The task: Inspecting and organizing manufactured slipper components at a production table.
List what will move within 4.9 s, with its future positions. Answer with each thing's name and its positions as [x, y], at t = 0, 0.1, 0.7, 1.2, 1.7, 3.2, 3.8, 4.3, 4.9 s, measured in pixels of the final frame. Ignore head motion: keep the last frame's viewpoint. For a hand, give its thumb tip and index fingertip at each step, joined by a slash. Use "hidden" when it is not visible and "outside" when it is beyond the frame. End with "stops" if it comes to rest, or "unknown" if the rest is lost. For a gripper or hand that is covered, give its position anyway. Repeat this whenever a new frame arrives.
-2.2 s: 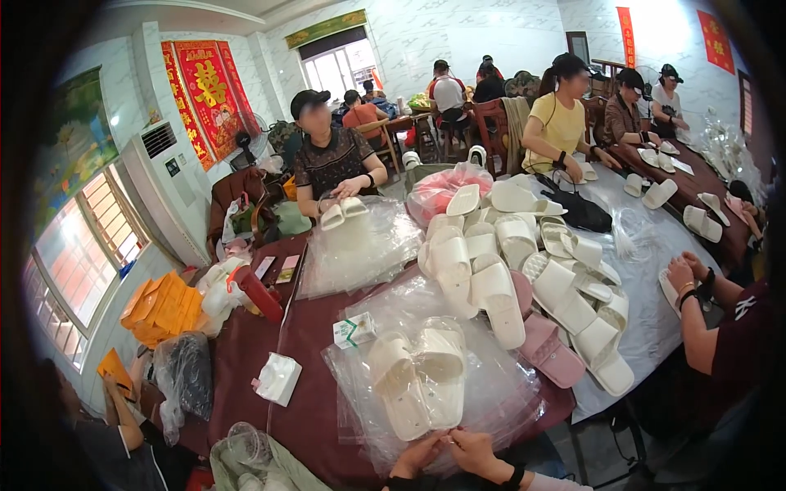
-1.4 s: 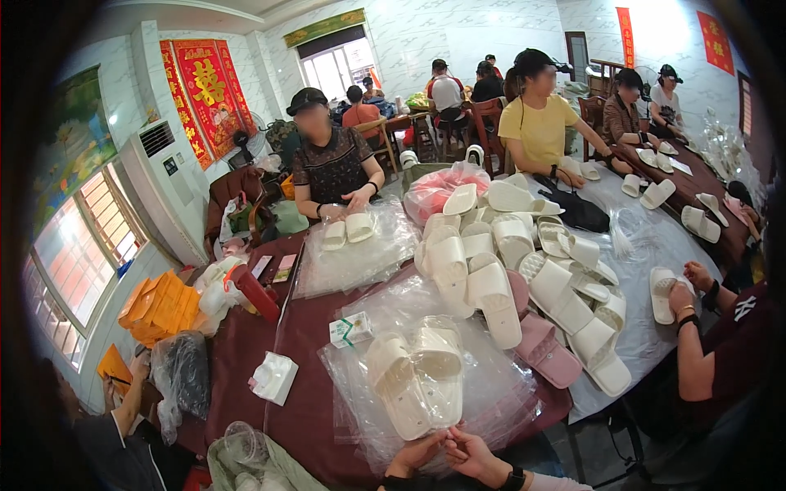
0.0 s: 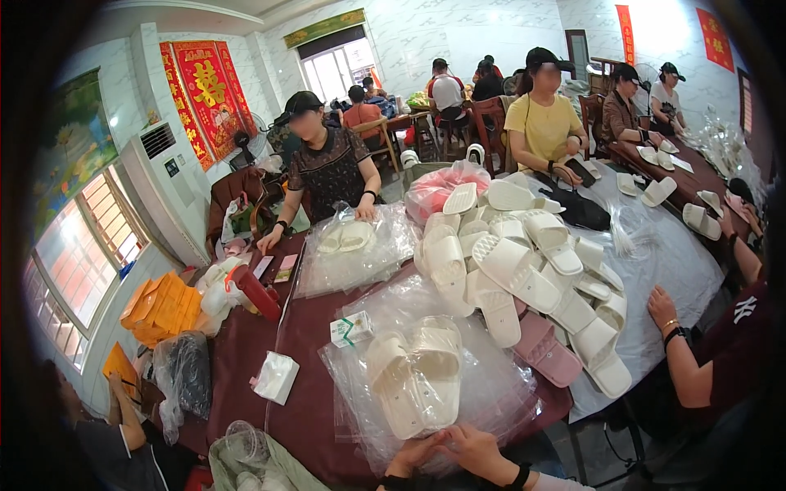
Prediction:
right hand: [441, 445]/[451, 434] [442, 445]/[449, 436] [450, 439]/[452, 434] [451, 438]/[454, 438] [448, 433]/[451, 435] [453, 429]/[454, 445] [446, 443]/[455, 438] [450, 440]/[453, 437] [452, 429]/[448, 436]

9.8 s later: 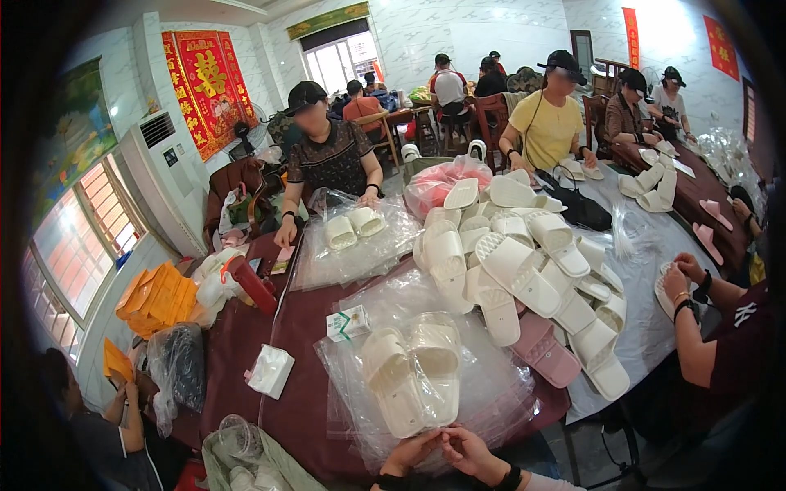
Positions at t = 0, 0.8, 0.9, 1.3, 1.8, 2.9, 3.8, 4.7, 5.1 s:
left hand: [432, 427]/[442, 427] [436, 431]/[448, 428] [438, 432]/[450, 428] [435, 432]/[443, 426] [441, 430]/[453, 424] [441, 431]/[450, 431] [440, 430]/[448, 425] [447, 427]/[452, 420] [451, 435]/[454, 428]
right hand: [450, 428]/[446, 435] [443, 436]/[437, 446] [442, 435]/[438, 445] [441, 436]/[441, 443] [447, 432]/[441, 437] [450, 428]/[453, 436] [450, 434]/[446, 443] [449, 430]/[446, 411] [450, 430]/[448, 411]

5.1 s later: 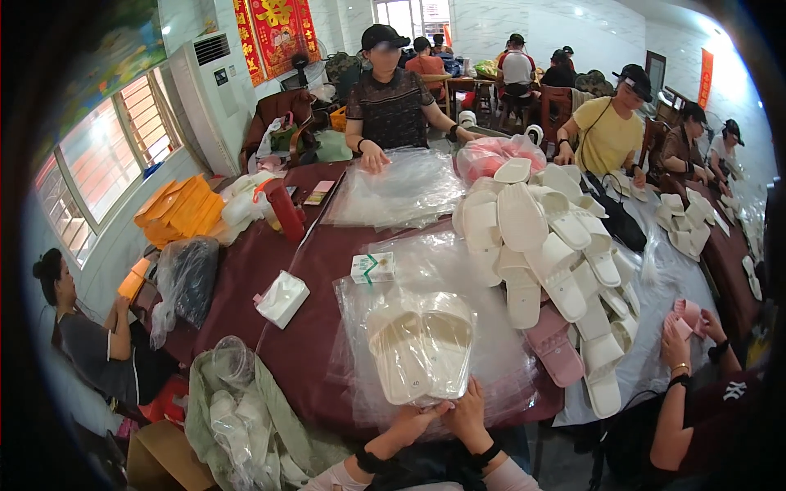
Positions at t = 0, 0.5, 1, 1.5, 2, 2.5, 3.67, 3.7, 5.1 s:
pair of white slippers in clear plastic bag: [421, 349] [369, 382] [255, 437] [240, 438] stops
green woven sack: [248, 423] [248, 423] [248, 423] [248, 423] [248, 423] [272, 447] [267, 452] stops
left hand: [445, 404]/[449, 397] [433, 425]/[438, 412] [330, 452]/[329, 441] [285, 446]/[289, 442] [299, 458]/[314, 458] [240, 476]/[226, 478] [202, 482]/[202, 484] [205, 483]/[205, 486] [209, 471]/[199, 474]
right hand: [443, 399]/[447, 380] [451, 392]/[457, 369] [455, 388]/[460, 365] [439, 394]/[443, 373] stops

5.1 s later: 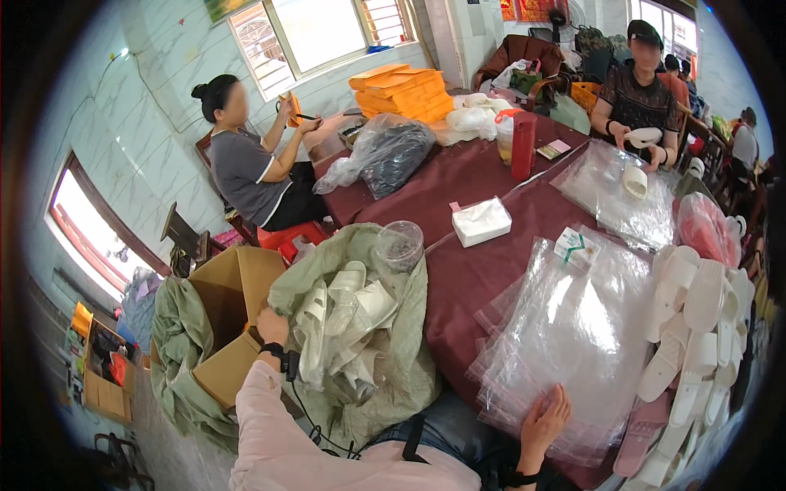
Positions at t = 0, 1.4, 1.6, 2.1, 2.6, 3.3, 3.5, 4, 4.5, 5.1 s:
pair of white slippers: [705, 297] [705, 297] [705, 297] [705, 297] [705, 297] [705, 297] [705, 297] [705, 297] [711, 298] [745, 289]
green woven sack: [355, 334] [413, 289] stops
left hand: [284, 316]/[272, 312] outside outside outside outside [573, 436]/[589, 421] [533, 378]/[537, 366] [537, 383]/[541, 369] stops
right hand: [543, 401]/[560, 387] [538, 400]/[553, 387] [537, 401]/[553, 388] [536, 401]/[553, 387] [537, 401]/[553, 387] [529, 403]/[545, 389] [534, 396]/[552, 382] [666, 359]/[684, 347] [697, 321]/[704, 311] [739, 363]/[751, 350]

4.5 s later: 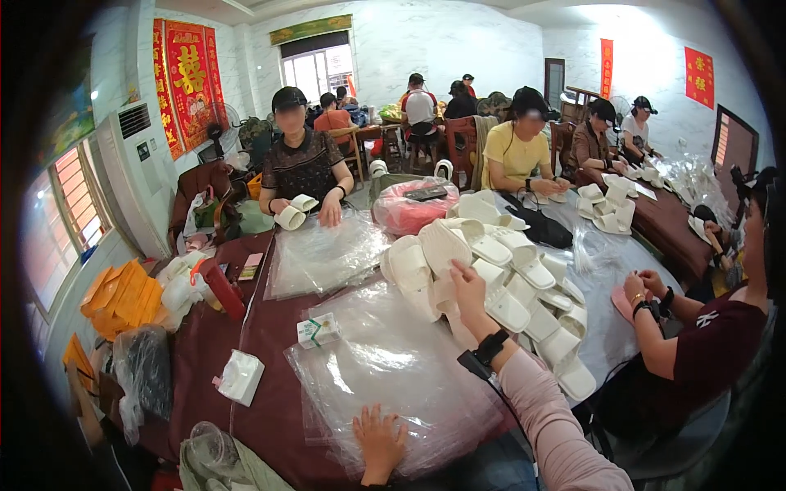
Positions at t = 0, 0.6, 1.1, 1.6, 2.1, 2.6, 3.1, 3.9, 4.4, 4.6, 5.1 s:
pair of white slippers: [448, 248] [465, 216] [401, 356] [413, 400] [427, 375] [427, 371] [427, 373] [417, 383] [406, 375] [392, 393] [391, 399]
right hand: [454, 272]/[452, 260] [516, 251]/[519, 230] [487, 346]/[477, 326] [482, 395]/[470, 388] [497, 372]/[478, 369] [463, 388]/[469, 365] [420, 387]/[404, 361] [418, 380]/[413, 358] [423, 379]/[414, 366] [404, 408]/[387, 401] [399, 440]/[384, 428]

